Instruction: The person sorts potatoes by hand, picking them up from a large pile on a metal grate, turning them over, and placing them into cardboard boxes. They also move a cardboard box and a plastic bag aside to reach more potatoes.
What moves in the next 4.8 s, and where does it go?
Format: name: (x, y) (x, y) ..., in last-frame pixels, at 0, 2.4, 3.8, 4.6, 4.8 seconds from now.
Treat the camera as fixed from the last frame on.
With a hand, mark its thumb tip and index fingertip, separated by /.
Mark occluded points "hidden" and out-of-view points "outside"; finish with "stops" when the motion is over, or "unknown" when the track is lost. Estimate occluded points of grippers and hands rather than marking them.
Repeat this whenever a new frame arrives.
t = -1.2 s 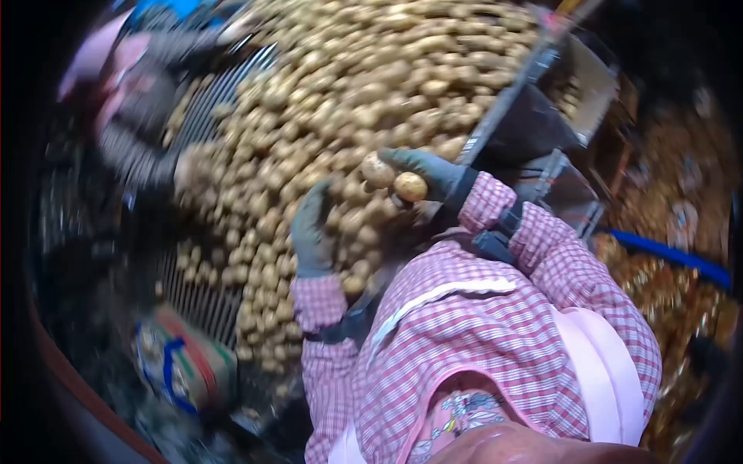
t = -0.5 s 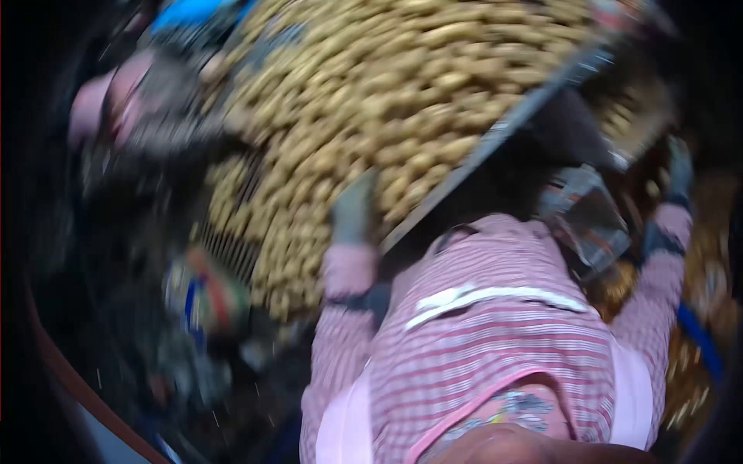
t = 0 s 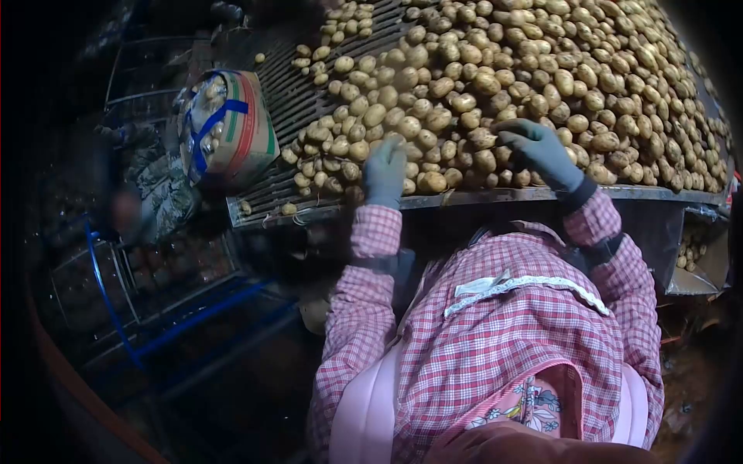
left hand: (402, 150)/(402, 140) (446, 85)/(461, 75) (401, 151)/(397, 137) (329, 119)/(318, 107) (341, 121)/(331, 108)
right hand: (504, 135)/(495, 129) (508, 98)/(487, 93) (524, 103)/(509, 100) (426, 134)/(421, 136) (419, 135)/(415, 137)

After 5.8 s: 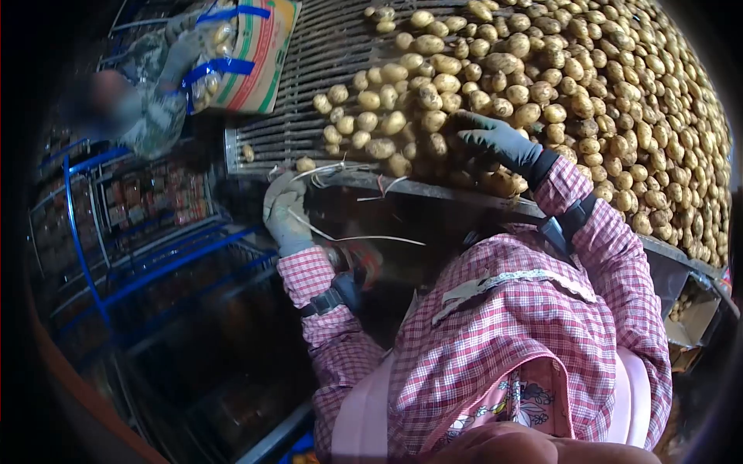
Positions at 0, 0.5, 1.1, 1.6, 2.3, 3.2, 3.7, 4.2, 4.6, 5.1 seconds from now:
left hand: (291, 197)/(285, 177) (319, 182)/(315, 173) (387, 108)/(384, 101) (334, 99)/(327, 86) (570, 108)/(573, 109) (487, 113)/(493, 104) (463, 59)/(455, 42) (640, 105)/(644, 109) (677, 242)/(692, 237) (674, 259)/(682, 242)
right hand: (463, 135)/(457, 121) (421, 133)/(419, 128) (461, 105)/(452, 111) (492, 126)/(479, 113) (606, 158)/(580, 159) (675, 187)/(667, 171) (603, 171)/(590, 162) (665, 243)/(659, 228) (694, 312)/(694, 309) (678, 288)/(677, 289)

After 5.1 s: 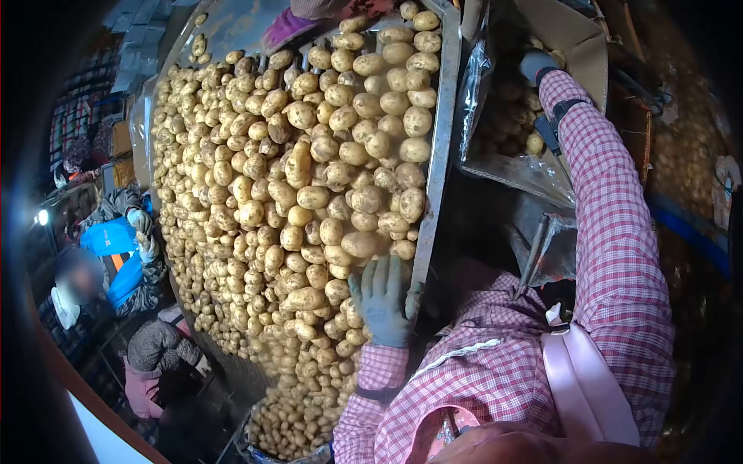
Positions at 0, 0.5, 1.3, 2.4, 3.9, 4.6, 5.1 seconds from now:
brown oval potato: hidden (521, 108) (386, 391) (467, 330) (465, 331) (535, 263) (515, 287)
left hand: (418, 283)/(394, 257) (421, 289)/(398, 260) (370, 387)/(372, 380) (375, 354)/(381, 336) (457, 349)/(449, 330) (386, 349)/(387, 331) (383, 339)/(385, 322)
right hand: (518, 58)/(520, 53) (519, 123)/(510, 98) (399, 399)/(371, 385) (470, 306)/(439, 337) (461, 298)/(445, 304) (538, 248)/(496, 254) (510, 263)/(486, 274)

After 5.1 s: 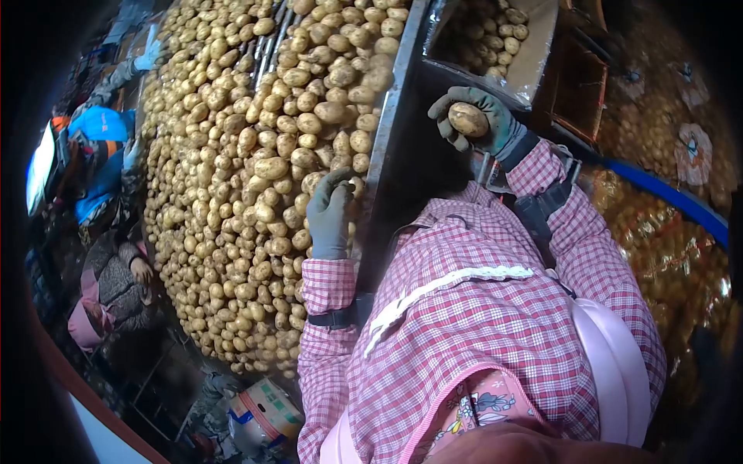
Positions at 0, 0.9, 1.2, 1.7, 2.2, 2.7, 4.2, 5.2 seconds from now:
elongated potato: hidden hidden hidden hidden (309, 176) (351, 142) hidden hidden
round pale potato: hidden hidden hidden hidden hidden hidden (190, 191) (236, 279)
large oval potato: hidden hidden hidden hidden hidden hidden (231, 209) (240, 236)
left hand: (343, 187)/(347, 172) (319, 184)/(314, 172) (337, 204)/(333, 190) (258, 281)/(252, 273) (270, 224)/(260, 213) (253, 279)/(240, 272) (202, 193)/(193, 183) (218, 275)/(230, 262)
right hand: (461, 95)/(440, 105) (466, 45)/(454, 32) (322, 118)/(315, 106) (264, 183)/(252, 161) (283, 164)/(289, 171) (329, 116)/(323, 136) (234, 195)/(238, 204) (237, 238)/(232, 235)

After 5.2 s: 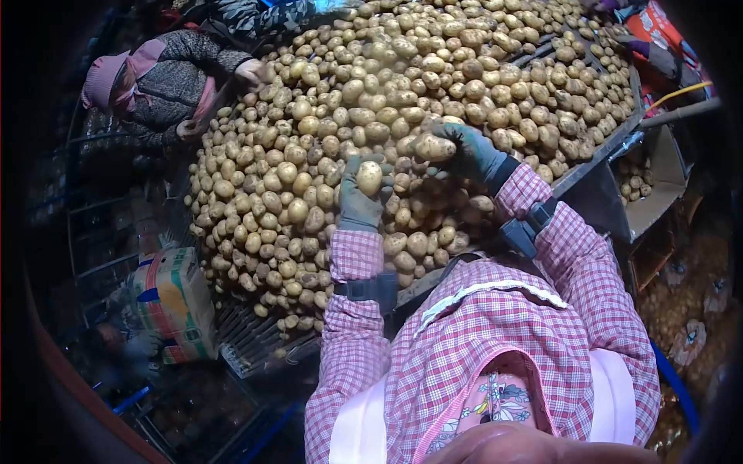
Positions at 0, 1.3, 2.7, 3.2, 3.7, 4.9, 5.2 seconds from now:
handful of yellow potatoes: hidden hidden (416, 197) (521, 188) (638, 194) hidden hidden
left hand: (353, 156)/(379, 157) (347, 200)/(343, 189) (354, 194)/(347, 172) (511, 169)/(508, 157) (574, 176)/(575, 169) (320, 216)/(302, 210) (334, 185)/(306, 181)
right hand: (433, 146)/(422, 139) (535, 124)/(522, 118) (416, 176)/(398, 183) (535, 163)/(509, 169) (653, 196)/(635, 182) (508, 128)/(490, 127) (434, 153)/(420, 156)

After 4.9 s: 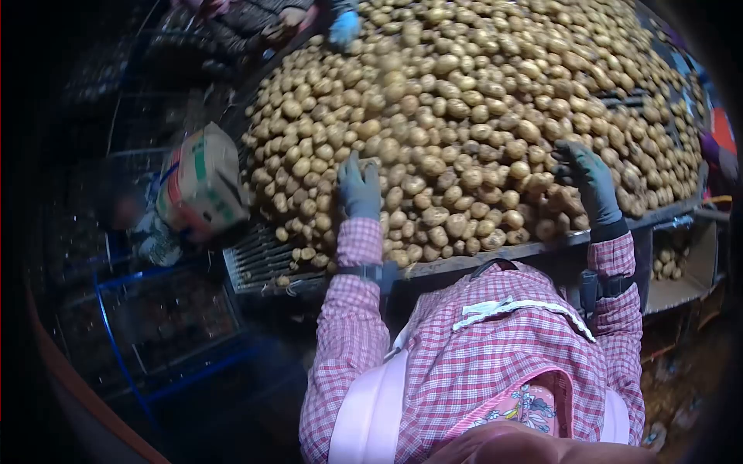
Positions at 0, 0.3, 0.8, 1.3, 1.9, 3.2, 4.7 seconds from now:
smooth oval potato: hidden hidden hidden (466, 178) (493, 172) hidden hidden
round yellow potato: hidden hidden hidden (386, 81) (393, 50) hidden hidden
left hand: (377, 163)/(362, 151) (400, 140)/(375, 128) (372, 131)/(366, 115) (397, 90)/(388, 79) (392, 48)/(397, 39) (574, 242)/(581, 228) (302, 158)/(292, 150)
right hand: (578, 151)/(563, 145) (505, 145)/(491, 143) (459, 146)/(450, 148) (454, 176)/(452, 161) (505, 144)/(482, 150) (686, 350)/(683, 344) (462, 174)/(453, 172)

